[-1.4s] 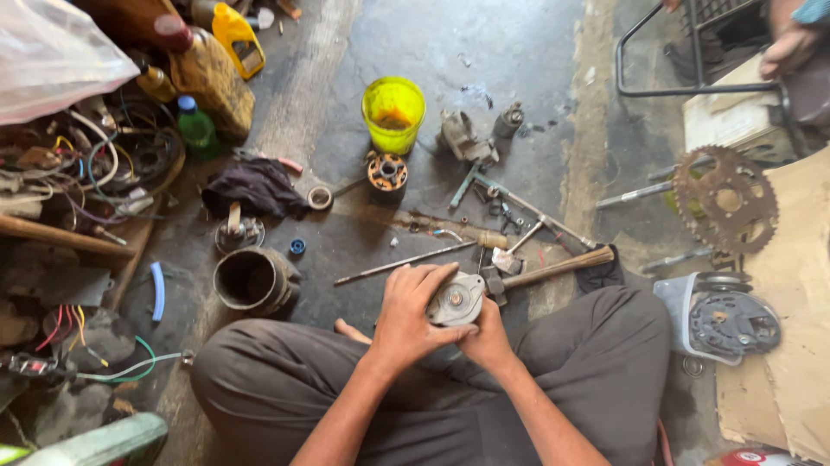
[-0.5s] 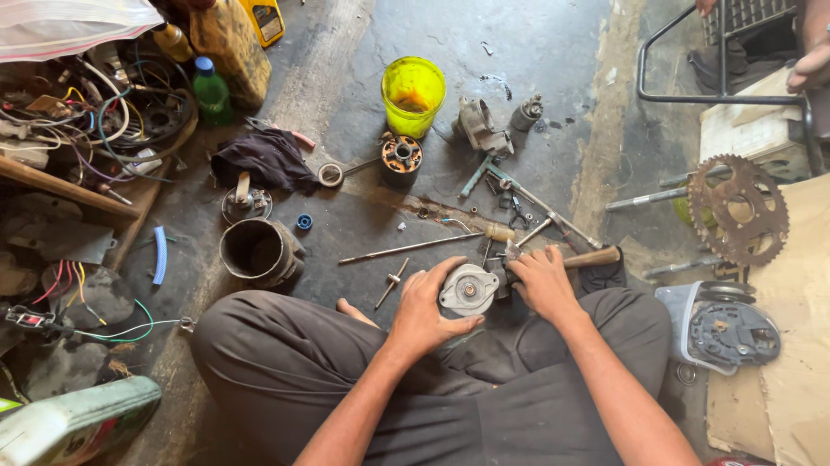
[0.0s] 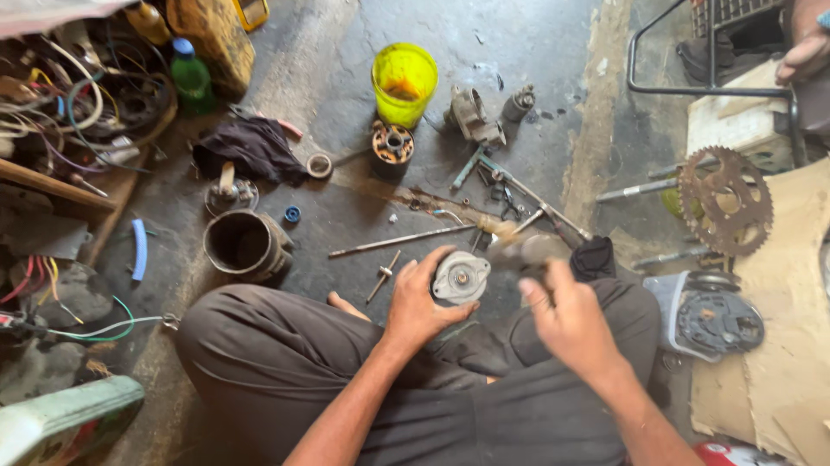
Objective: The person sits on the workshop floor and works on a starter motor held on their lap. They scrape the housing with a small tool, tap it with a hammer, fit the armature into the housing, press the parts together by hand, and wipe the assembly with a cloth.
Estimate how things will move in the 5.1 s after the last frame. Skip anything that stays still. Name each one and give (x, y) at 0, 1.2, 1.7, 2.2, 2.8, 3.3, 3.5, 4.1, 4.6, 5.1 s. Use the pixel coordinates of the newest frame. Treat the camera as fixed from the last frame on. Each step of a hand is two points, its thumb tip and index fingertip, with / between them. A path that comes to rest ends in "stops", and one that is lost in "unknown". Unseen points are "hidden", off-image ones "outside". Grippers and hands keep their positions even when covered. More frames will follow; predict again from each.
starter motor assembly with grey end cap: (460, 278) (484, 268) (485, 271) (482, 267) (485, 265) (481, 264) (478, 263) (467, 258) stops
wooden-handled hammer: (533, 263) (542, 261) (542, 267) (530, 264) (541, 255) (532, 262) (526, 252) (506, 255) (503, 243) (532, 223)
left hand: (473, 307)/(451, 248) (502, 296)/(477, 238) (504, 299)/(479, 240) (500, 296)/(480, 238) (500, 294)/(481, 235) (494, 295)/(475, 235) (494, 290)/(476, 230) (482, 288)/(466, 228) (485, 283)/(464, 221) (477, 279)/(457, 223)
right hand: (526, 284)/(540, 268) (524, 287)/(534, 266) (526, 289)/(537, 265) (515, 286)/(526, 262) (529, 280)/(540, 260) (518, 280)/(530, 270) (518, 276)/(528, 258) (499, 276)/(515, 258) (499, 271)/(512, 253) (522, 241)/(538, 229)

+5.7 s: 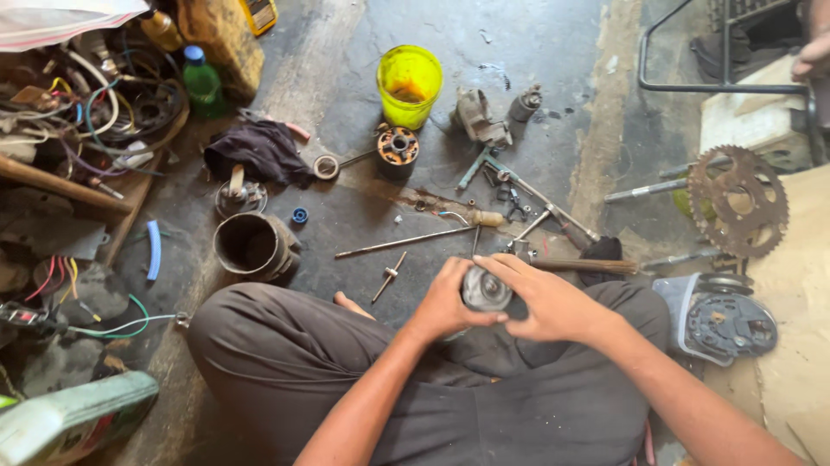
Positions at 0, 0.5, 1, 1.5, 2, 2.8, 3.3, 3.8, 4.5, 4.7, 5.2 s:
starter motor assembly with grey end cap: (484, 289) (487, 300) (507, 297) (520, 303) (515, 313) (509, 313) (508, 307) (502, 303) (504, 295) (495, 298) (504, 306)
left hand: (499, 320)/(479, 266) (497, 306)/(488, 283) (511, 303)/(503, 280) (508, 316)/(507, 290) (508, 319)/(510, 290) (508, 315)/(507, 291) (502, 314)/(501, 289) (506, 306)/(498, 282) (508, 310)/(496, 284) (502, 304)/(491, 277) (503, 311)/(496, 290)
right hand: (510, 322)/(484, 258) (508, 328)/(473, 272) (546, 334)/(493, 271) (506, 324)/(528, 304) (536, 349)/(514, 282) (545, 327)/(513, 278) (509, 289)/(521, 345) (526, 332)/(498, 276) (512, 316)/(540, 286) (520, 326)/(491, 268) (513, 335)/(514, 278)

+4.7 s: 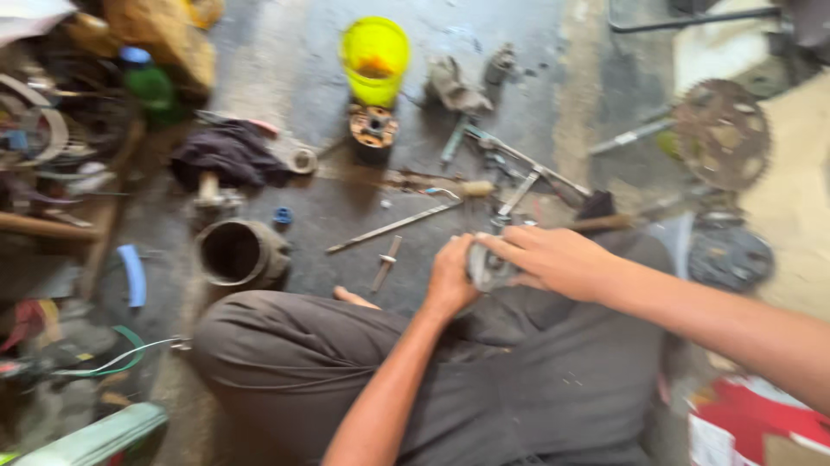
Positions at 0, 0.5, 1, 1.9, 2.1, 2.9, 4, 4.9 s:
starter motor assembly with grey end cap: (485, 265) (496, 272) (496, 259) (498, 272) (479, 262) (487, 295) hidden (460, 280)
left hand: (492, 270)/(478, 245) (495, 278)/(485, 258) (492, 268)/(485, 247) (492, 281)/(487, 257) (489, 273)/(473, 251) (495, 293)/(482, 273) (500, 300)/(497, 281) (481, 304)/(457, 237)
right hand: (515, 289)/(478, 235) (509, 300)/(502, 242) (509, 291)/(518, 272) (487, 264)/(510, 293) (489, 278)/(509, 259) (513, 317)/(475, 264) (471, 318)/(463, 295) (473, 249)/(473, 221)

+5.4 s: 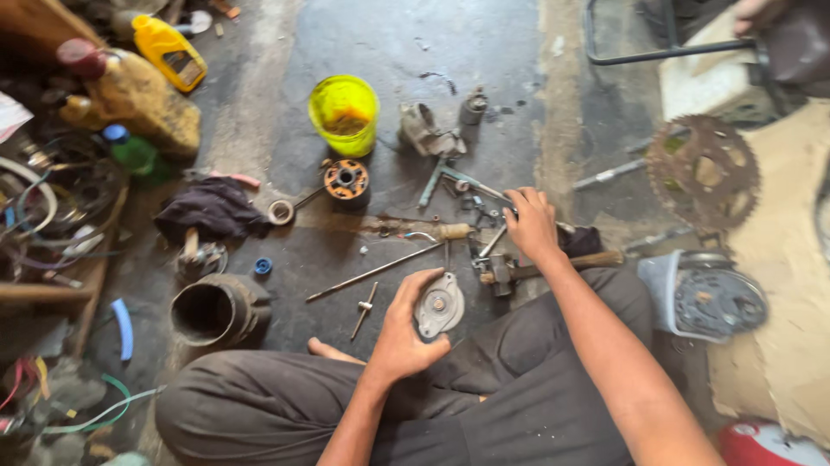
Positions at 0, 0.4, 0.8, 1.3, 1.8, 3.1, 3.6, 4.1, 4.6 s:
starter motor assembly with grey end cap: (438, 306) (432, 300) (442, 288) (459, 282) (474, 281) stops
T-handle socket wrench with teal handle: (495, 194) (507, 194) (625, 160) (643, 264) (591, 265) (612, 253) (566, 277) (561, 280) (586, 251)
left hand: (443, 335)/(439, 271) (447, 324)/(434, 266) (460, 308)/(450, 267) (483, 291)/(467, 265) (496, 288)/(478, 265) (496, 293)/(480, 271) (494, 293)/(479, 271) (496, 294)/(479, 272) (492, 288)/(475, 269)
right hand: (498, 202)/(500, 179) (503, 191)/(509, 180) (611, 180)/(619, 182) outside/(746, 208) (787, 303)/(654, 184) outside/(678, 173) (763, 286)/(647, 185) (789, 286)/(650, 185) outside/(649, 155)

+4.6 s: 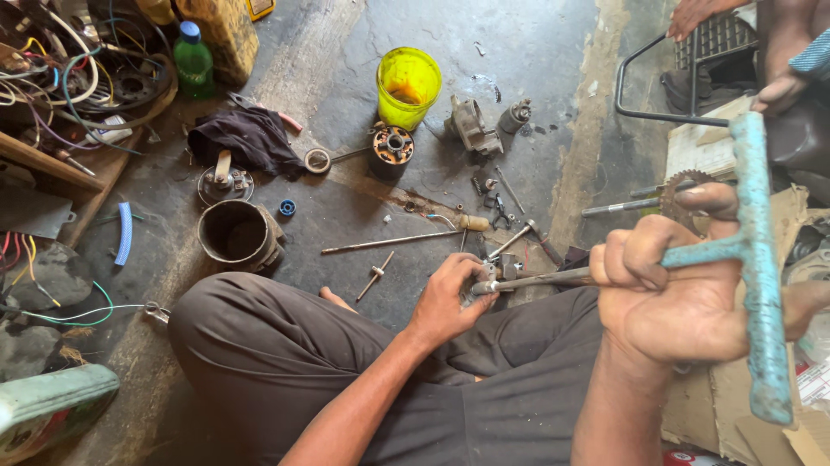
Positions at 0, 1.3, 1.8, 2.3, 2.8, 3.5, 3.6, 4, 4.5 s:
starter motor assembly with grey end cap: (475, 287) (463, 295) (457, 292) (460, 286) (458, 290) (466, 291) stops
wooden-handled hammer: (521, 269) (521, 269) (519, 271) (515, 250) (574, 265) (496, 281) (501, 285) (493, 280) (492, 271)
T-handle socket wrench with teal handle: (655, 260) (564, 186) (547, 194) stops
left hand: (493, 297)/(481, 276) (481, 317)/(464, 280) (471, 309)/(457, 281) (476, 311)/(460, 270) (472, 317)/(459, 257) (479, 320)/(466, 259) stops
right hand: (822, 305)/(696, 200) (552, 182)/(561, 163) (513, 299)/(504, 258) (508, 273)/(514, 231) (581, 298)/(597, 254) (494, 310)/(510, 275) (497, 308)/(514, 273) (491, 306)/(506, 270) (495, 300)/(510, 261)

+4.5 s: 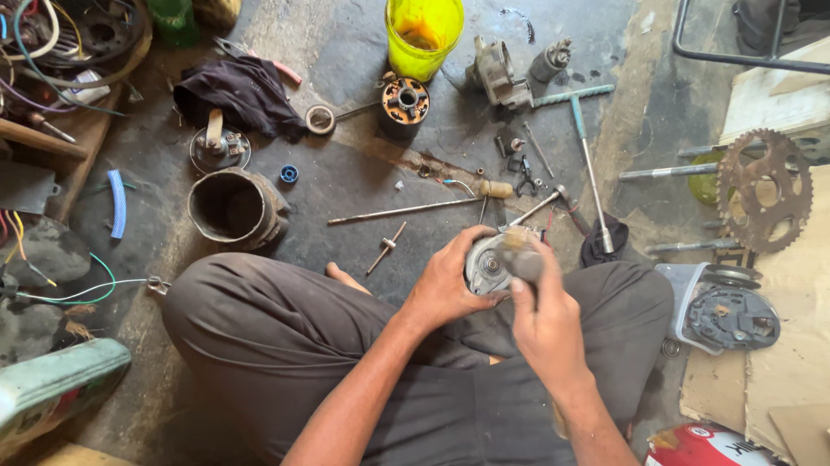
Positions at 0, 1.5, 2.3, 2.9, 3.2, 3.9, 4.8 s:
wooden-handled hammer: (529, 285) (526, 294) (547, 285) (531, 294) (523, 300) (525, 298) (529, 295)
left hand: (505, 295)/(491, 230) (505, 293)/(495, 228) (495, 282)/(468, 215) (498, 312)/(490, 234) (496, 297)/(485, 223) (499, 295)/(488, 229) (504, 295)/(491, 232)
right hand: (520, 278)/(539, 236) (518, 276)/(522, 242) (528, 277)/(542, 244) (511, 292)/(533, 252) (507, 297)/(531, 254) (512, 288)/(537, 245) (516, 288)/(542, 243)

